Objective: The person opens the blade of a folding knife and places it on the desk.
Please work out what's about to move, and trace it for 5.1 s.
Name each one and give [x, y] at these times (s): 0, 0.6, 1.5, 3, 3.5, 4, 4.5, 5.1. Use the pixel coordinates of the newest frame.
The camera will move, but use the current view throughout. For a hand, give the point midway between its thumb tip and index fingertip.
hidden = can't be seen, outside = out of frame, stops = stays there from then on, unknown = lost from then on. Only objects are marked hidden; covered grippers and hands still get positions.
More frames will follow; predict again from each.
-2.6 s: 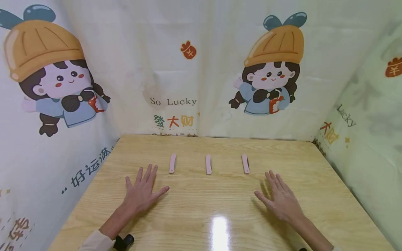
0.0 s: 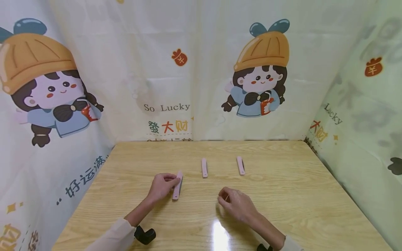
pink folding knife: [178, 186] [194, 203] [203, 212] [204, 208] [204, 208] [210, 217] [210, 216] [209, 210]
left hand: [177, 181] [192, 198] [203, 207] [201, 204] [197, 199] [207, 216] [205, 215] [203, 213]
right hand: [218, 201] [211, 200] [205, 208] [205, 207] [211, 205] [210, 204] [211, 204] [213, 197]

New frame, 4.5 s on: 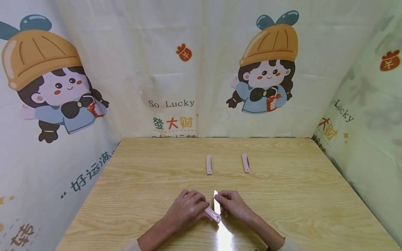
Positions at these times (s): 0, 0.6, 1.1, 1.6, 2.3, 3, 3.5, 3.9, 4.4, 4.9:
pink folding knife: [214, 215] [213, 208] [211, 205] [210, 199] [210, 194] [198, 173] [185, 164] [183, 162] stops
left hand: [209, 213] [207, 211] [205, 210] [201, 205] [201, 203] [191, 186] [184, 173] [181, 169] [178, 166] [176, 166]
right hand: [215, 202] [217, 195] [221, 194] [224, 192] [225, 189] [221, 188] [218, 194] [218, 195] [217, 198] [215, 202]

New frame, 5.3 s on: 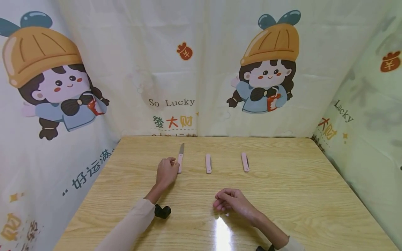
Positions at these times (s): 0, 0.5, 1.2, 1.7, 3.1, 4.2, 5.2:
pink folding knife: [209, 163] [209, 163] [209, 163] [209, 163] [208, 168] [214, 189] [216, 199]
left hand: [176, 162] [186, 162] [207, 167] [211, 166] [209, 173] [215, 196] [214, 183]
right hand: [216, 200] [214, 201] [212, 203] [211, 203] [219, 197] [219, 191] [217, 199]

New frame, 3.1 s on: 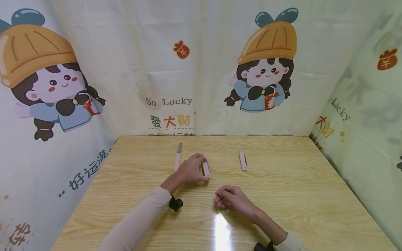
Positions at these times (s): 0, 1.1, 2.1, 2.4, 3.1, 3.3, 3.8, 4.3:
pink folding knife: [205, 168] [211, 189] [214, 199] [213, 198] [211, 197] [213, 198] [212, 197] [216, 201]
left hand: [207, 172] [213, 195] [212, 183] [214, 191] [211, 190] [213, 190] [211, 190] [217, 193]

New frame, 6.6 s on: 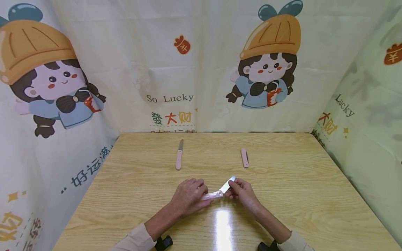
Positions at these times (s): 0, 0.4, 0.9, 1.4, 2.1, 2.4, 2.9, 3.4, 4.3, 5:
pink folding knife: [218, 194] [216, 189] [216, 187] [214, 167] [205, 154] stops
left hand: [208, 199] [207, 197] [205, 192] [206, 176] [204, 162] [204, 162] [205, 161] [204, 160] [209, 168] [215, 180]
right hand: [229, 186] [229, 185] [230, 183] [231, 181] [228, 187] [228, 187] [227, 188] [227, 188] [236, 175] [242, 165]

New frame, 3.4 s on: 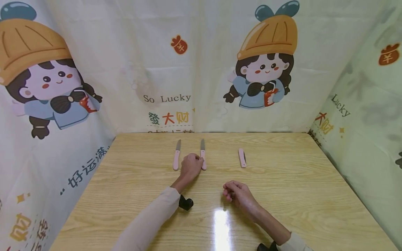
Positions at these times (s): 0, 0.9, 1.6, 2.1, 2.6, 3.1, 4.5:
pink folding knife: [242, 158] [242, 158] [242, 158] [242, 158] [242, 158] [241, 160] [229, 182]
left hand: [202, 161] [206, 168] [213, 180] [220, 188] [220, 190] [225, 191] [225, 182]
right hand: [224, 189] [233, 175] [239, 165] [239, 160] [240, 161] [240, 161] [229, 182]

